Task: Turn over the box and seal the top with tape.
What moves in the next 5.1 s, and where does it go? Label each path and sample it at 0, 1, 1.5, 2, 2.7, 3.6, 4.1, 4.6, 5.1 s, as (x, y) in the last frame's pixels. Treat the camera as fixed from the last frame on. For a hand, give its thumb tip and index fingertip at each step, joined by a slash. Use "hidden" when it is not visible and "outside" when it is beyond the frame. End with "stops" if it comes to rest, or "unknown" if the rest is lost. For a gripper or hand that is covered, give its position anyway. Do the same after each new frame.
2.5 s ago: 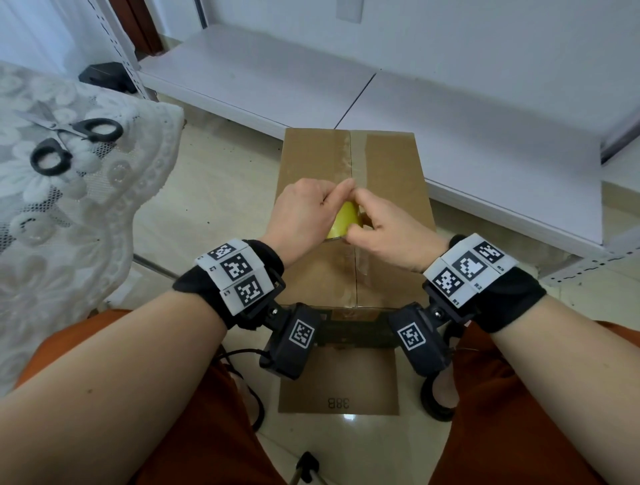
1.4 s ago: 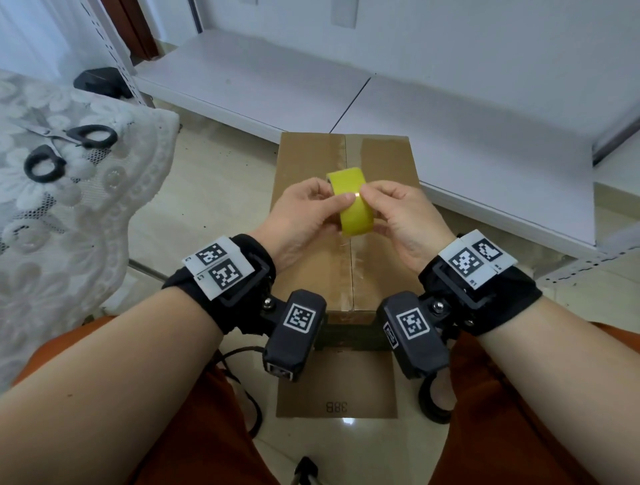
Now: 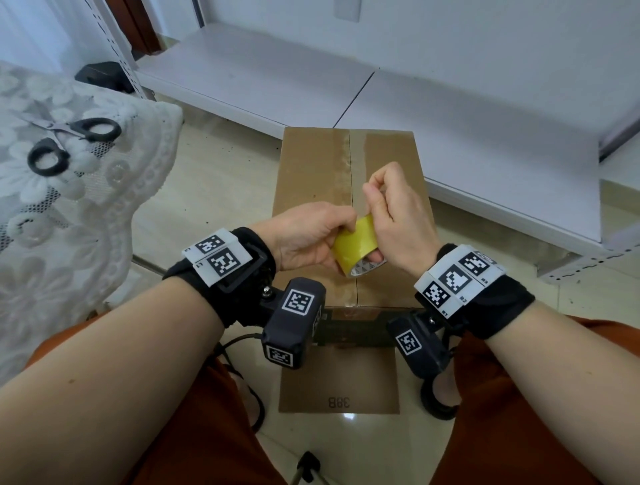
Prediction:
yellow tape roll: (358, 247) (357, 247) (357, 247) (357, 248) (362, 238) (352, 222) (346, 228) stops
left hand: (355, 231)/(377, 243) (353, 231)/(377, 238) (361, 228)/(380, 235) (361, 230)/(379, 234) (362, 234)/(383, 232) (351, 238)/(371, 217) (348, 237)/(364, 215) (346, 247)/(361, 224) (345, 241)/(364, 221)
right hand: (367, 183)/(370, 192) (364, 185)/(367, 194) (364, 185)/(367, 194) (364, 187)/(368, 195) (369, 179)/(368, 188) (355, 204)/(356, 196) (350, 210)/(349, 205) (355, 216)/(358, 222) (352, 212)/(354, 214)

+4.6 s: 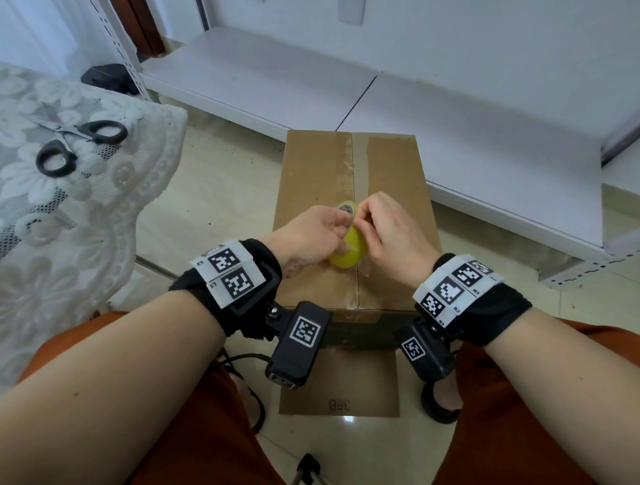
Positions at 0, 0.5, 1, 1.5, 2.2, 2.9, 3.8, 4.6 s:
yellow tape roll: (346, 237) (349, 236) (349, 234) (352, 235) (344, 232) (331, 226) (346, 252) (379, 288)
left hand: (348, 250)/(363, 227) (348, 243)/(367, 224) (354, 238)/(367, 227) (358, 209)/(357, 227) (361, 217)/(357, 216) (349, 213)/(342, 210) (370, 258)/(344, 265) (419, 307)/(378, 299)
right hand: (358, 219)/(360, 225) (354, 215)/(356, 217) (364, 213)/(364, 218) (374, 199)/(373, 201) (368, 202)/(369, 202) (372, 200)/(374, 201) (376, 248)/(378, 243) (411, 290)/(413, 285)

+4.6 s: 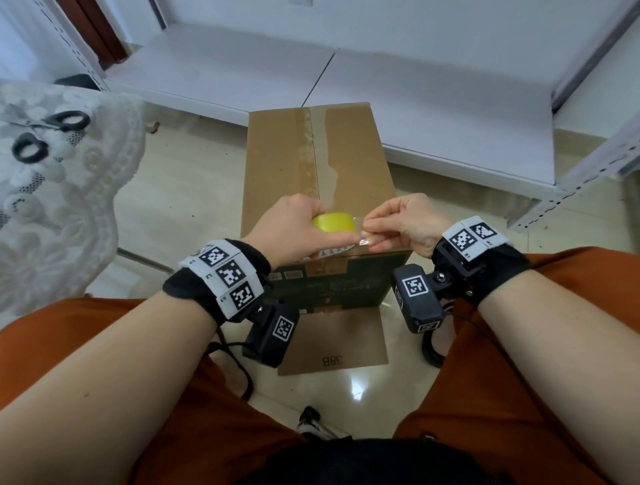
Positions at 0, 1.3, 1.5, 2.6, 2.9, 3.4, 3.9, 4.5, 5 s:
yellow tape roll: (333, 230) (357, 243) (355, 246) (336, 235) (331, 232) (335, 235) (336, 235) (332, 236) (362, 246)
left hand: (363, 237)/(331, 238) (380, 252)/(370, 225) (380, 258)/(373, 223) (378, 243)/(368, 242) (377, 245)/(366, 248) (388, 253)/(383, 251) (385, 254)/(377, 257) (386, 253)/(379, 255) (363, 253)/(382, 217)
right hand: (363, 230)/(365, 225) (413, 243)/(415, 242) (418, 245)/(419, 245) (410, 243)/(416, 246) (409, 246)/(418, 247) (413, 253)/(413, 251) (419, 228)/(419, 236) (403, 243)/(406, 251) (383, 237)/(378, 238)

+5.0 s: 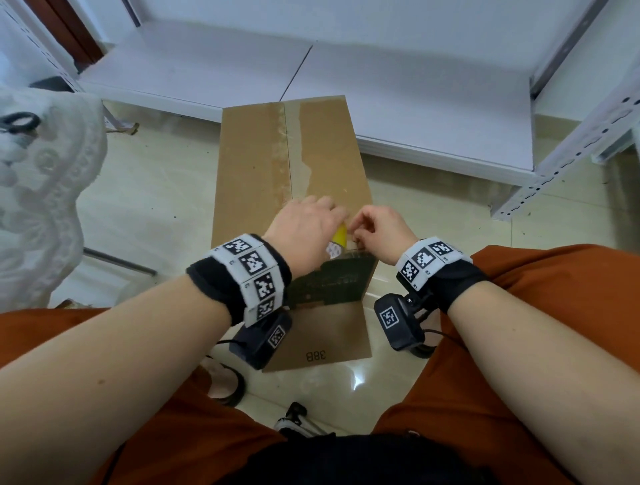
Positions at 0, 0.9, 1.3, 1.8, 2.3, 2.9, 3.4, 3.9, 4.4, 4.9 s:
yellow tape roll: (334, 240) (314, 237) (297, 244) (286, 245) (275, 246) (287, 243) (284, 244) (281, 249) (255, 250) (258, 249)
left hand: (334, 246)/(352, 209) (289, 241)/(292, 224) (271, 248)/(273, 230) (258, 249)/(263, 229) (248, 254)/(247, 222) (260, 250)/(252, 244) (264, 249)/(254, 263) (253, 258)/(256, 258) (230, 261)/(229, 267) (235, 259)/(232, 255)
right hand: (356, 230)/(350, 231) (348, 238)/(351, 234) (348, 240)/(352, 235) (336, 236)/(350, 235) (331, 232)/(351, 234) (338, 229)/(360, 229) (332, 227)/(342, 237) (331, 232)/(340, 242) stops

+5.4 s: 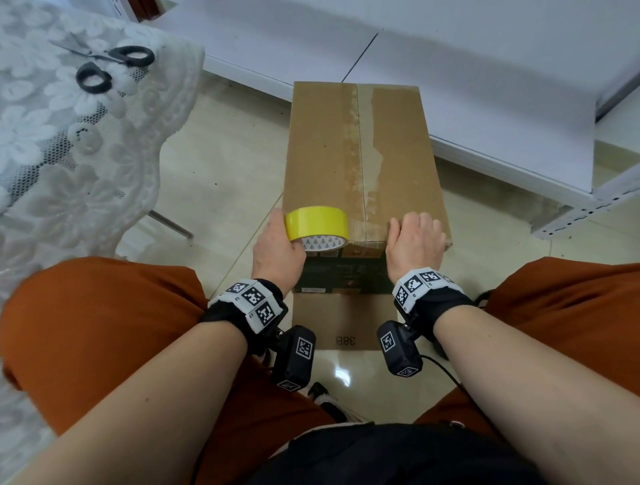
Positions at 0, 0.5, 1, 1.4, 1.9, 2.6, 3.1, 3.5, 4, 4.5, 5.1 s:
yellow tape roll: (317, 228) (320, 229) (320, 229) (311, 227) (304, 224) (291, 229) (276, 224) (276, 227) (277, 225) (274, 227) (261, 233)
left hand: (292, 235)/(291, 225) (299, 234)/(291, 219) (294, 237)/(300, 229) (284, 234)/(286, 220) (282, 231)/(288, 236) (269, 234)/(266, 224) (249, 230)/(253, 209) (265, 239)/(276, 234) (261, 234)/(271, 232) (269, 244)/(271, 237) (257, 240)/(258, 232)
right hand: (395, 217)/(402, 232) (402, 217)/(408, 230) (377, 219)/(384, 238) (373, 219)/(380, 235) (370, 222)/(379, 234) (367, 223)/(376, 235) (365, 223)/(374, 235) (350, 222)/(373, 240) (348, 224)/(374, 241) (349, 224)/(375, 241) (344, 227)/(375, 242)

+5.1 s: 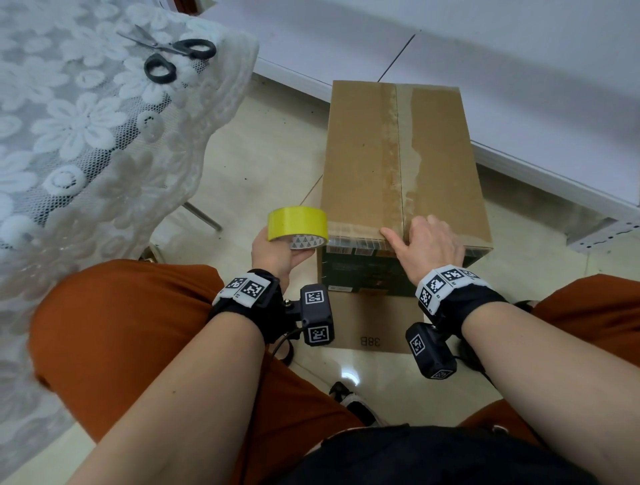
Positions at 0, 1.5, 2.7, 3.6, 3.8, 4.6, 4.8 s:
yellow tape roll: (298, 228) (287, 235) (277, 236) (288, 237) (291, 237) (278, 238) (278, 238)
left hand: (295, 235)/(294, 227) (292, 243)/(287, 250) (287, 245)/(284, 248) unknown
right hand: (383, 227)/(414, 244) (349, 225)/(374, 238) (313, 231)/(313, 222) (314, 219)/(310, 221) (324, 210)/(314, 209) (178, 46)/(180, 38) (214, 46)/(202, 42)

